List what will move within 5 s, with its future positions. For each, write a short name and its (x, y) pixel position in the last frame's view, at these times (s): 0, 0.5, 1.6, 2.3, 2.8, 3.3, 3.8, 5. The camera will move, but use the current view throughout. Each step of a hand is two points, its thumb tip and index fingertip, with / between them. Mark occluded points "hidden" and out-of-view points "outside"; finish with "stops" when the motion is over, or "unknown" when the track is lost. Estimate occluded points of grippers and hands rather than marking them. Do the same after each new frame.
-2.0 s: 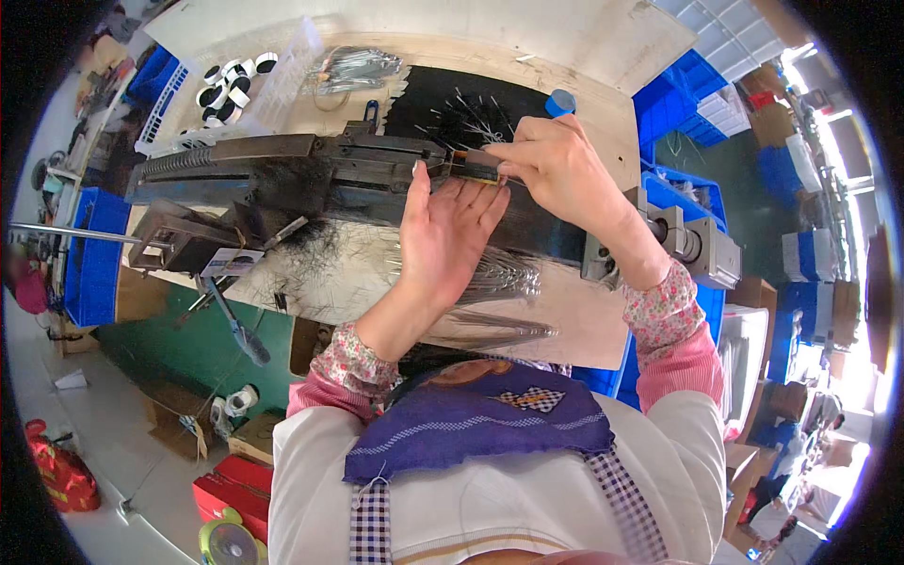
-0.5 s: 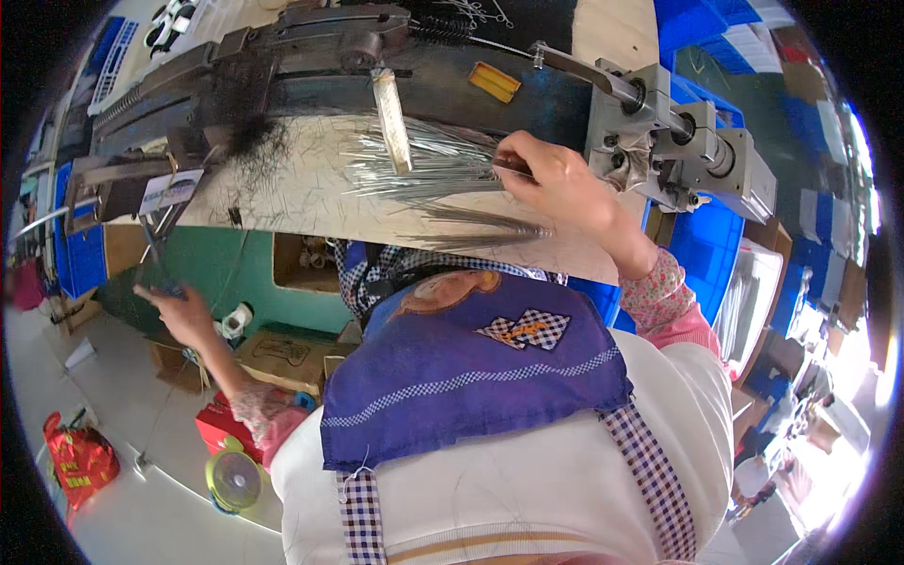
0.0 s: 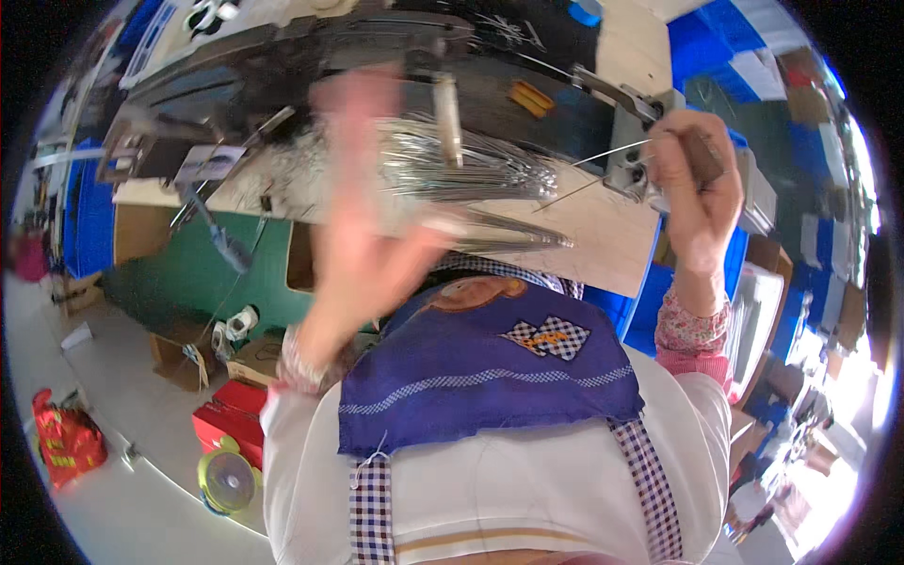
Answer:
small yellow bristle tray: (531, 97) (531, 97) (531, 97) (546, 128) (556, 151) (603, 105) (504, 46) (486, 40)
small flat metal plate: (702, 155) hidden (519, 39) (479, 95) (566, 144) (552, 78) (529, 10) (496, 32)
looped brush wire: (613, 151) (498, 93) (469, 27) (489, 36) (503, 43) stops
left hand: (439, 197)/(386, 94) (514, 135)/(528, 163) (438, 71)/(455, 56) (391, 132)/(395, 148) (291, 123)/(314, 132) (502, 56)/(514, 77) (483, 45)/(512, 69) (408, 28)/(498, 36)
right hand: (652, 137)/(654, 122) (565, 73)/(550, 52) (492, 47)/(491, 35) (489, 81)/(488, 68) (571, 139)/(580, 133) (620, 100)/(616, 82) (516, 30)/(504, 28) (524, 39)/(514, 30)

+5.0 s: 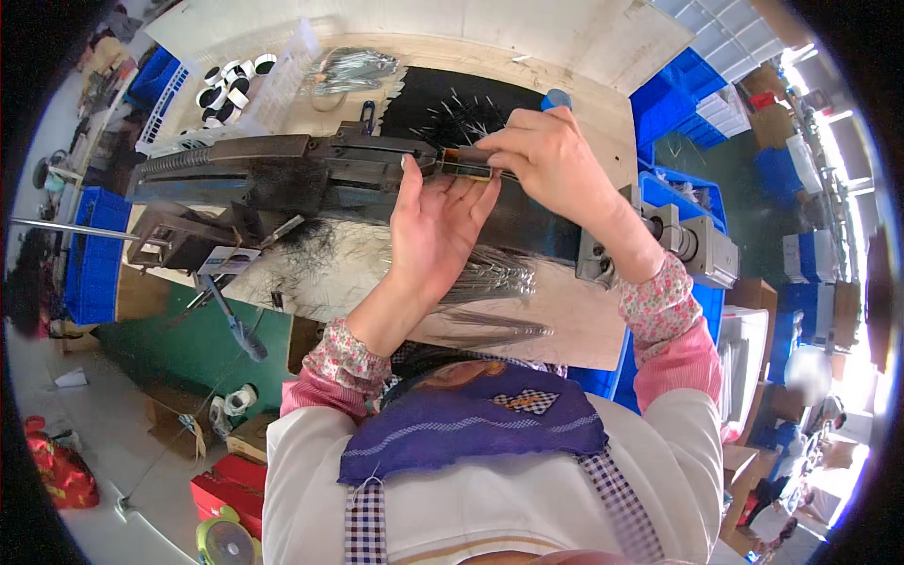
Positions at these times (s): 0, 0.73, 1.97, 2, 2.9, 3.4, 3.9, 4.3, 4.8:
small yellow bristle tray: (468, 164) (456, 166) (486, 210) stops
small flat metal plate: (476, 154) hidden (671, 236) (665, 233) (521, 211) (489, 181) (458, 153) (455, 162) (470, 155)
silver clamp lever: (419, 242) (419, 242) (419, 242) (419, 242) (343, 207) (326, 215) (326, 215) (413, 232) (422, 229)
looped brush wire: (463, 165) (463, 165) (463, 165) (463, 165) (490, 180) hidden hidden hidden hidden
looped brush wire: hidden hidden (601, 249) (593, 248) (271, 211) (523, 182) (436, 156) (437, 164) (449, 157)
left hand: (403, 154)/(477, 155) (413, 155)/(471, 155) (292, 304)/(231, 287) (322, 290)/(255, 259) (293, 226)/(304, 221) (514, 198)/(506, 198) (350, 218)/(385, 226) (438, 240)/(425, 223) (275, 224)/(301, 235)
right hand: (499, 158)/(490, 151) (494, 192)/(497, 166) (640, 228)/(637, 219) (632, 226)/(629, 218) (531, 207)/(512, 186) (533, 195)/(534, 182) (439, 163)/(442, 151) (441, 171)/(445, 159) (453, 168)/(455, 156)

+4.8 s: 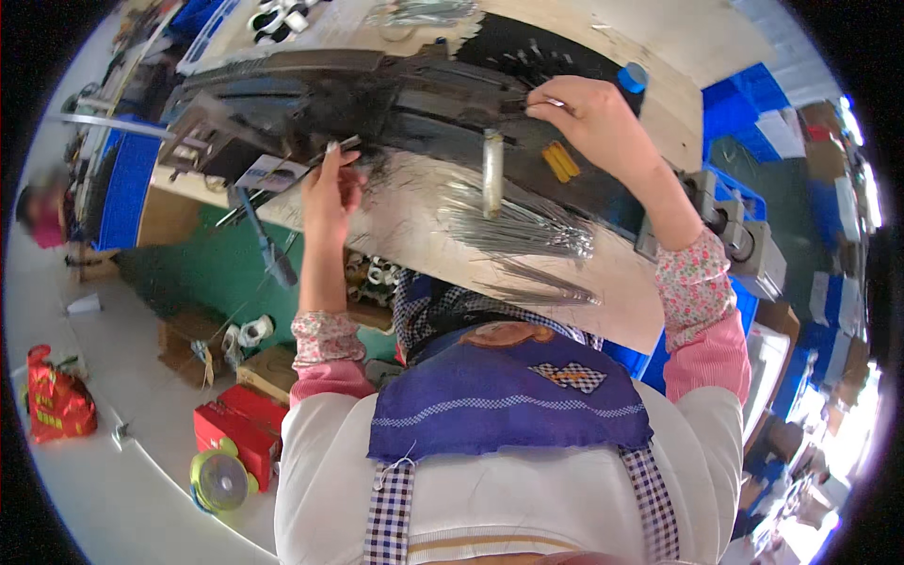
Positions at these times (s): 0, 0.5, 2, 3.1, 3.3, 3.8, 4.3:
small yellow bristle tray: (561, 161) (557, 168) (551, 115) (547, 113) (544, 107) (577, 150) (575, 161)
small flat metal plate: (557, 103) hidden (584, 98) (562, 99) (566, 142) (569, 230) (577, 238)
blue-handled cutter lever: (277, 263) (277, 263) (277, 263) (277, 263) (277, 263) (277, 263) (230, 261)
looped brush wire: (534, 102) (564, 120) stops
left hand: (329, 146)/(356, 160) (326, 156)/(345, 163) (497, 94)/(575, 119) (467, 98)/(545, 114) (481, 93)/(547, 117) (547, 142)/(561, 144) (241, 262)/(203, 240)
right hand: (537, 112)/(540, 101) (568, 167)/(579, 159) (606, 118)/(592, 88) (585, 127)/(591, 114) (570, 140)/(571, 117) (580, 237)/(578, 226) (569, 243)/(571, 233)

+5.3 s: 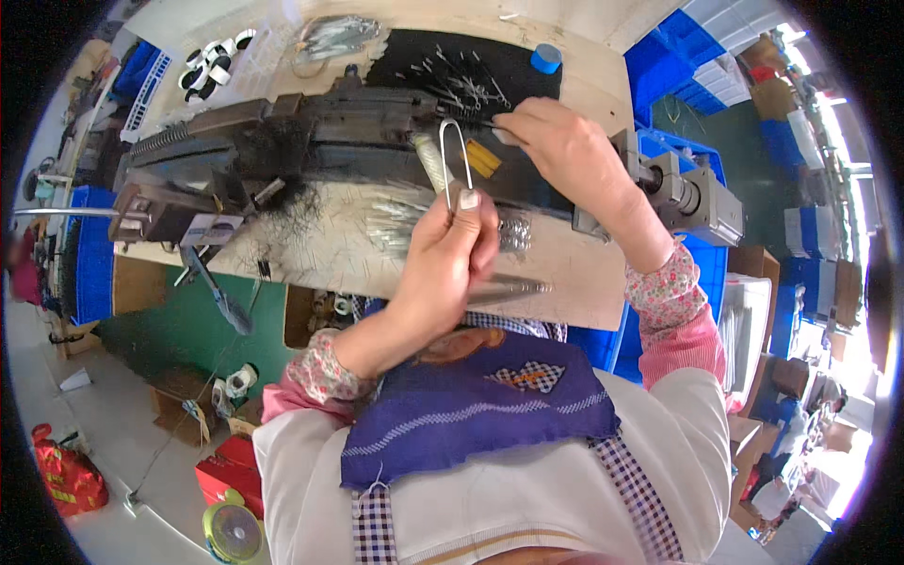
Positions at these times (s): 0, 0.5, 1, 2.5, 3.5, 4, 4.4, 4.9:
small yellow bristle tray: (482, 158) (482, 158) (482, 158) (559, 242) (469, 118) (447, 115) (455, 114) (437, 103)
small flat metal plate: (507, 137) hidden hidden hidden (489, 84) (452, 110) (457, 102) (447, 108)
looped brush wire: (455, 160) (478, 207) (453, 120) (470, 117) stops
left hand: (467, 190)/(484, 211) (458, 226)/(459, 241) (408, 134)/(430, 115) (514, 157)/(518, 185) (459, 117)/(496, 134) (392, 116)/(474, 109) (389, 120)/(465, 112) (381, 107)/(462, 97)
right hand: (519, 135)/(507, 120) (484, 86)/(480, 73) (465, 126)/(465, 113) (556, 226)/(568, 218) (477, 106)/(468, 106) (488, 121)/(467, 102) (485, 107)/(473, 100) (476, 113)/(466, 104)

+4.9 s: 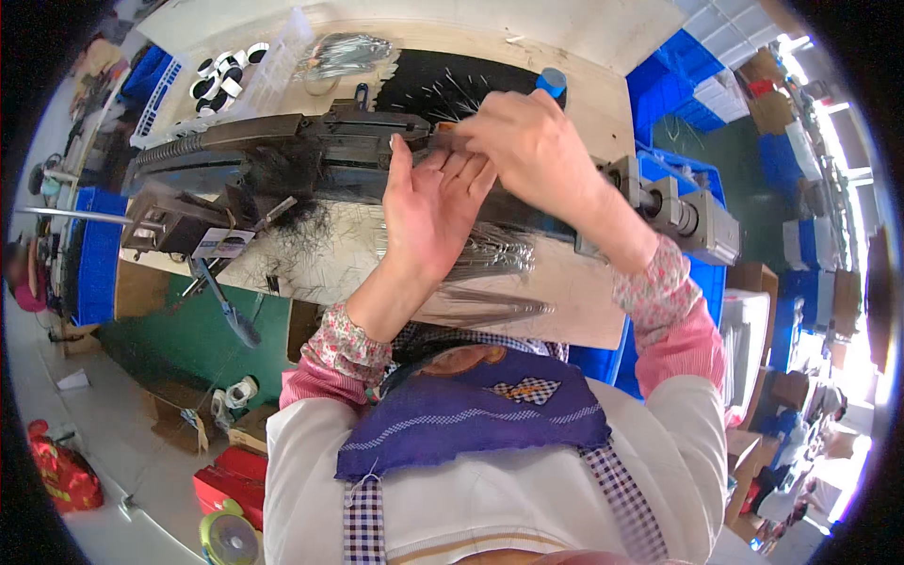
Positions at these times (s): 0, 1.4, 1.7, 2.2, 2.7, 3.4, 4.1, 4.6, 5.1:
small yellow bristle tray: (445, 134) hidden (487, 168) (493, 202) stops
small flat metal plate: (455, 140) hidden (505, 255) (529, 255) (646, 210) (515, 163) (535, 156) (449, 136) (452, 167)
blue-handled cutter lever: (242, 328) (242, 328) (242, 328) (201, 330) (238, 332) stops
looped brush wire: hidden hidden hidden hidden (572, 231) (393, 161) (518, 160) (438, 132) (453, 138)
left hand: (392, 136)/(469, 129) (399, 130)/(458, 142) (460, 167)/(479, 165) (216, 318)/(178, 303) (381, 280)/(309, 218) (451, 187)/(465, 212) (513, 178)/(508, 182) (396, 198)/(428, 222) (404, 215)/(403, 222)
right hand: (482, 145)/(473, 136) (478, 159)/(479, 144) (515, 255)/(513, 242) (520, 271)/(517, 255) (610, 207)/(609, 191) (540, 165)/(515, 149) (531, 174)/(531, 158) (439, 147)/(441, 133) (461, 164)/(450, 145)

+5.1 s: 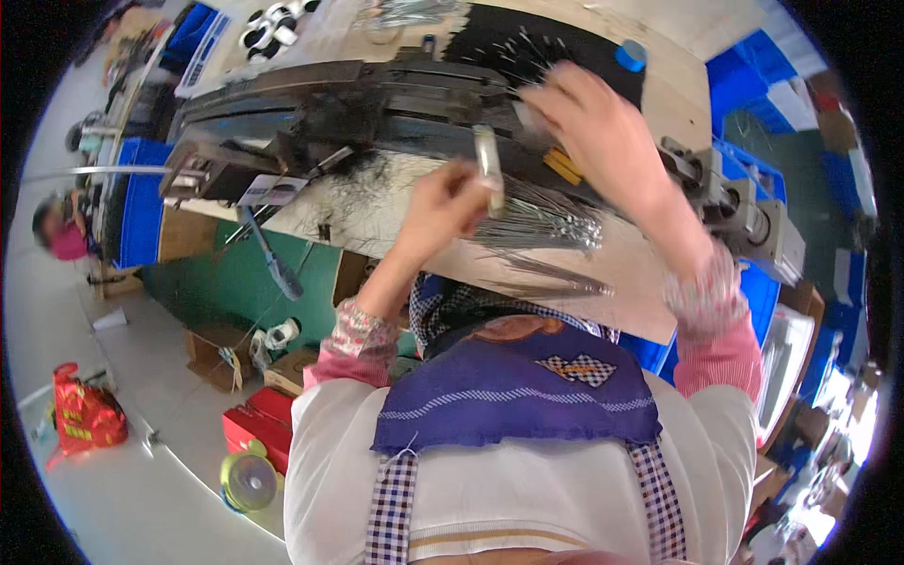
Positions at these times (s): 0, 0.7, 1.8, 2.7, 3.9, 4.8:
small yellow bristle tray: (564, 167) (620, 257) (566, 102) (550, 98) hidden hidden
small flat metal plate: (534, 124) hidden (582, 68) (561, 91) hidden (704, 241)
looped brush wire: (541, 93) (565, 107) stops
left hand: (477, 169)/(474, 176) (631, 161)/(626, 187) (534, 87)/(591, 112) (482, 85)/(562, 94) (529, 169)/(542, 151) (621, 300)/(615, 185)
right hand: (544, 123)/(533, 101) (620, 243)/(632, 236) (568, 88)/(555, 87) (588, 100)/(577, 93) (552, 233)/(548, 217) (672, 197)/(671, 188)

